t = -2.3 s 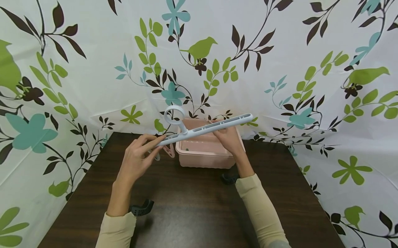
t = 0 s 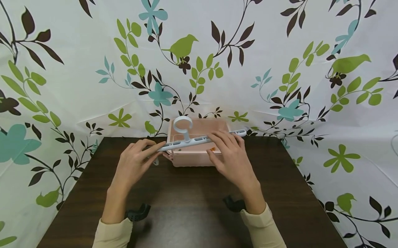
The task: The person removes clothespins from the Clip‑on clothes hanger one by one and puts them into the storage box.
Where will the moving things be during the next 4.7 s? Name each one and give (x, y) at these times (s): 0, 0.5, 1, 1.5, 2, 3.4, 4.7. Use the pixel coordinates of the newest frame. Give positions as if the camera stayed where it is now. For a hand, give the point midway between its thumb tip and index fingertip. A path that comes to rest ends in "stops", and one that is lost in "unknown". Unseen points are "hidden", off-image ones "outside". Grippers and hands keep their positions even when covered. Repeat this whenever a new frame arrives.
light blue clip-on clothes hanger: (190, 143) (195, 146) (197, 143) (203, 136) (202, 137) (202, 140) (207, 141)
pale gray clothespin: (156, 161) (161, 161) (156, 147) (151, 132) (149, 133) (146, 134) (150, 132)
pale gray-green clothespin: hidden hidden (161, 154) (169, 140) (167, 142) (167, 144) (173, 143)
pink clothespin: (168, 156) (174, 157) (174, 152) (183, 145) (183, 147) (182, 149) (188, 147)
left hand: (159, 150) (166, 150) (166, 137) (145, 126) (151, 134) (148, 139) (149, 139)
right hand: (206, 144) (211, 147) (210, 149) (221, 146) (220, 147) (220, 150) (226, 152)

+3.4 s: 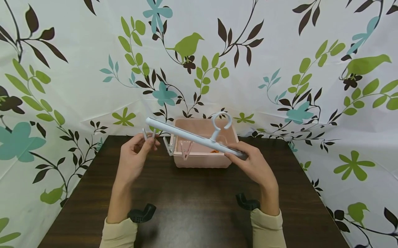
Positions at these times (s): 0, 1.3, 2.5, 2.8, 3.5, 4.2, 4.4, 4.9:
light blue clip-on clothes hanger: (206, 142) (211, 143) (219, 142) (225, 137) stops
pale gray clothespin: (149, 136) (153, 133) (158, 133) (166, 129) hidden hidden hidden (199, 151)
pale gray-green clothespin: (169, 146) (176, 144) (184, 144) (191, 137) (195, 135) stops
pink clothespin: (185, 151) (191, 149) (202, 151) (208, 146) stops
left hand: (150, 140) (151, 140) (154, 134) (162, 129) (188, 126) (190, 132) stops
right hand: (224, 153) (230, 155) (239, 156) (245, 153) stops

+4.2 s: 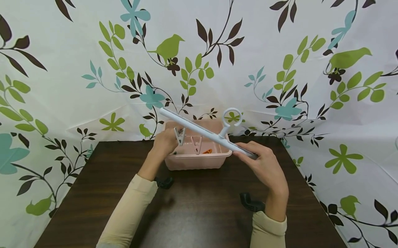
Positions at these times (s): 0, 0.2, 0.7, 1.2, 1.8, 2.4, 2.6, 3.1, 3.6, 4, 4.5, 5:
light blue clip-on clothes hanger: (213, 136) (213, 137) (212, 136) (212, 136) (203, 138) stops
pale gray-green clothespin: (180, 136) (180, 137) (179, 137) (178, 137) (169, 140) (166, 141) (166, 141) (165, 141) (161, 138) (157, 135) (158, 135) (155, 132)
pink clothespin: (197, 145) (197, 145) (196, 145) (195, 144) (187, 148) (185, 149) (186, 149) (186, 150) stops
left hand: (179, 134) (179, 134) (179, 132) (174, 130) (173, 139) (171, 139) (171, 140) (168, 142) (164, 139) (161, 138) (161, 136) (157, 131)
right hand: (234, 152) (234, 151) (232, 151) (231, 150) (223, 152) (222, 153) (223, 154) (224, 154) stops

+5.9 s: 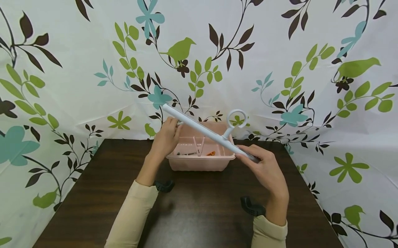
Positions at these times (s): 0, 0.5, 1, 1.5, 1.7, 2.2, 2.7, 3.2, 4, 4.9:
light blue clip-on clothes hanger: (217, 138) (223, 136) (224, 136) (223, 135) (222, 135) (220, 135) (208, 138) (207, 138) (205, 140) (206, 142)
pale gray-green clothespin: (178, 124) (193, 128) (194, 130) (190, 153) stops
pink clothespin: (199, 146) (205, 143) (206, 142) (205, 142) (205, 142) (202, 142) (189, 146) (188, 147) (186, 147) (183, 144)
left hand: (179, 123) (193, 128) (193, 133) (193, 130) (191, 130) (188, 129) (189, 142) (189, 148) (186, 151) (183, 147)
right hand: (236, 153) (241, 153) (242, 152) (242, 152) (241, 151) (237, 151) (226, 152) (225, 152) (224, 155) (224, 157)

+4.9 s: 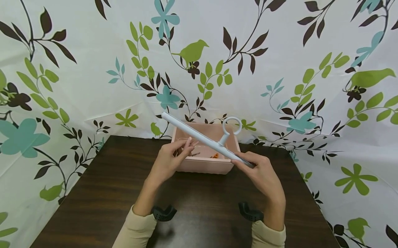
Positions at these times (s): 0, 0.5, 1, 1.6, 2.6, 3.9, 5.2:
light blue clip-on clothes hanger: (214, 145) (213, 146) (214, 146) (215, 146) (214, 146) (226, 137) (224, 137)
pink clothespin: (192, 145) (192, 145) (192, 146) (195, 145) (193, 144) (205, 138) (209, 153)
left hand: (191, 148) (190, 147) (191, 151) (193, 149) (191, 146) (200, 139) (197, 134)
right hand: (231, 161) (231, 160) (233, 160) (234, 161) (233, 162) (243, 156) (240, 156)

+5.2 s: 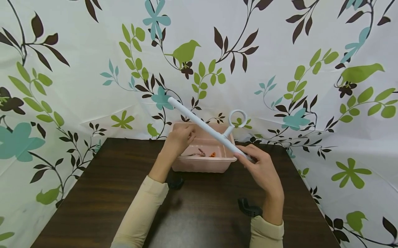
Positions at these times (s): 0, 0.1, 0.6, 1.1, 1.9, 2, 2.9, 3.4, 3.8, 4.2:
light blue clip-on clothes hanger: (218, 136) (216, 136) (205, 148) (201, 162) (192, 186) (191, 188) (197, 191) stops
left hand: (193, 133) (192, 134) (157, 134) (176, 156) (162, 186) (161, 189) (170, 194) (171, 195) stops
right hand: (234, 153) (233, 154) (220, 163) (214, 171) (214, 197) (216, 201) (227, 201) stops

